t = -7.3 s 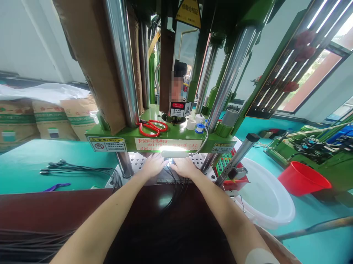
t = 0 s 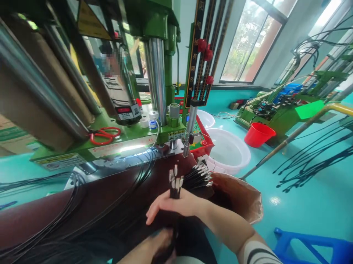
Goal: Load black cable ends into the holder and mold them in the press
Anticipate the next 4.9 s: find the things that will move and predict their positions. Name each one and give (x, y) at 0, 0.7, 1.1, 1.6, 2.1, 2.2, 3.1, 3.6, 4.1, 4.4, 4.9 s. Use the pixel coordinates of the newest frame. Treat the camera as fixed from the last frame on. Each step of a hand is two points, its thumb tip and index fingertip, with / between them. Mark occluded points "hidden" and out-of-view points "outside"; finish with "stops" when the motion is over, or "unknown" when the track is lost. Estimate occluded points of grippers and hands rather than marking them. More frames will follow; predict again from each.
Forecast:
metal holder bar: (138, 163) (138, 163) (155, 159) (176, 174) (181, 171) stops
bunch of black cables: (175, 197) (171, 205) (152, 198) (158, 203) (175, 203) stops
left hand: (172, 247)/(176, 234) (175, 189)/(178, 193) (159, 182)/(158, 188) (166, 187)/(166, 191) (187, 192)/(181, 197) (187, 191)/(180, 198) (184, 187)/(179, 193) (183, 188)/(179, 194) (175, 184)/(175, 189) (179, 185)/(178, 190) (181, 182)/(179, 187)
right hand: (163, 203)/(155, 218) (157, 193)/(142, 186) (171, 160)/(166, 157) (189, 189)/(181, 179) (192, 184)/(186, 178) (191, 186)/(186, 178) stops

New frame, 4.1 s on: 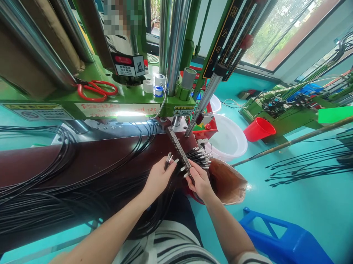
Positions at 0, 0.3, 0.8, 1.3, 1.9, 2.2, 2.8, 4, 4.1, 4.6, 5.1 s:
metal holder bar: (180, 152) (180, 152) (181, 151) (180, 153) (179, 154) (178, 153) (176, 154) (173, 157) (177, 157) (217, 167) (181, 159)
bunch of black cables: (170, 177) (171, 177) (172, 179) (170, 178) (168, 179) (168, 178) (167, 178) (165, 181) (168, 179) (194, 180) (171, 178)
left hand: (175, 162)/(173, 167) (178, 164)/(176, 168) (181, 161)/(178, 166) (177, 158)/(171, 163) (162, 150)/(165, 151) (167, 153)/(164, 161) (170, 155)/(166, 164) (160, 149)/(159, 158) (157, 148)/(159, 156) (188, 128)/(191, 122) (155, 156)/(156, 156)
right hand: (191, 167)/(185, 159) (190, 168)/(185, 159) (189, 168)/(185, 159) (190, 168)/(185, 160) (189, 169)/(184, 161) (189, 169)/(184, 161) (188, 170)/(182, 162) (186, 173)/(181, 164) (190, 173)/(185, 165) (218, 188)/(216, 175) (196, 169)/(187, 161)

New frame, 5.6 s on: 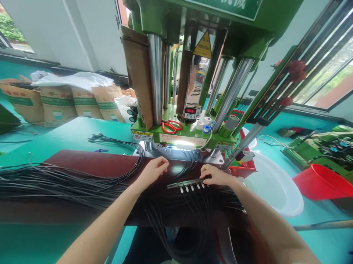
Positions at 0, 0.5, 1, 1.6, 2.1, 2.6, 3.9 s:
right hand: (205, 181)/(201, 181) (202, 166)/(199, 166) (203, 167)/(198, 167) (203, 167)/(198, 166) (203, 167)/(198, 166) (203, 167)/(198, 167) (182, 134)/(183, 134)

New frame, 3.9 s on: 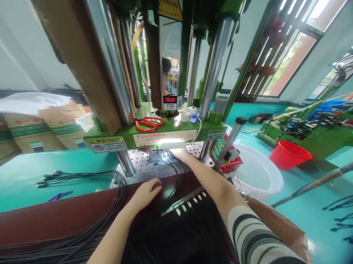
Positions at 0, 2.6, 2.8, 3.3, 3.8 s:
metal holder bar: hidden (173, 161) (175, 166) (177, 175) (178, 174)
bunch of black cables: (178, 176) (185, 249) hidden hidden hidden
bunch of black cables: (197, 221) (197, 221) (197, 221) (197, 221) (199, 228)
left hand: (160, 187)/(162, 187) (196, 255)/outside unknown
right hand: (167, 146)/(168, 145) (191, 153)/(189, 154) (193, 156)/(192, 158) (198, 175)/(196, 171) (211, 190)/(201, 188)

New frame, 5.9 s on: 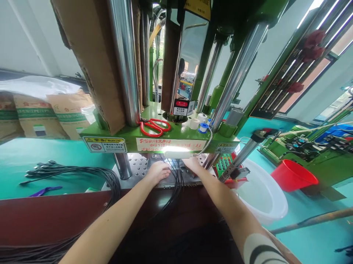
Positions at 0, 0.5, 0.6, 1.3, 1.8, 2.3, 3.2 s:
left hand: (172, 165)/(168, 165) (161, 161)/(160, 155) (159, 161)/(159, 157) (167, 157)/(166, 157) (164, 158)/(165, 158) (168, 158)/(170, 159) (172, 161)/(170, 159)
right hand: (179, 153)/(179, 154) (183, 159)/(180, 160) (183, 158)/(181, 160) (178, 158)/(177, 156) (179, 158)/(177, 156) (175, 159)/(173, 159) (174, 162)/(173, 159)

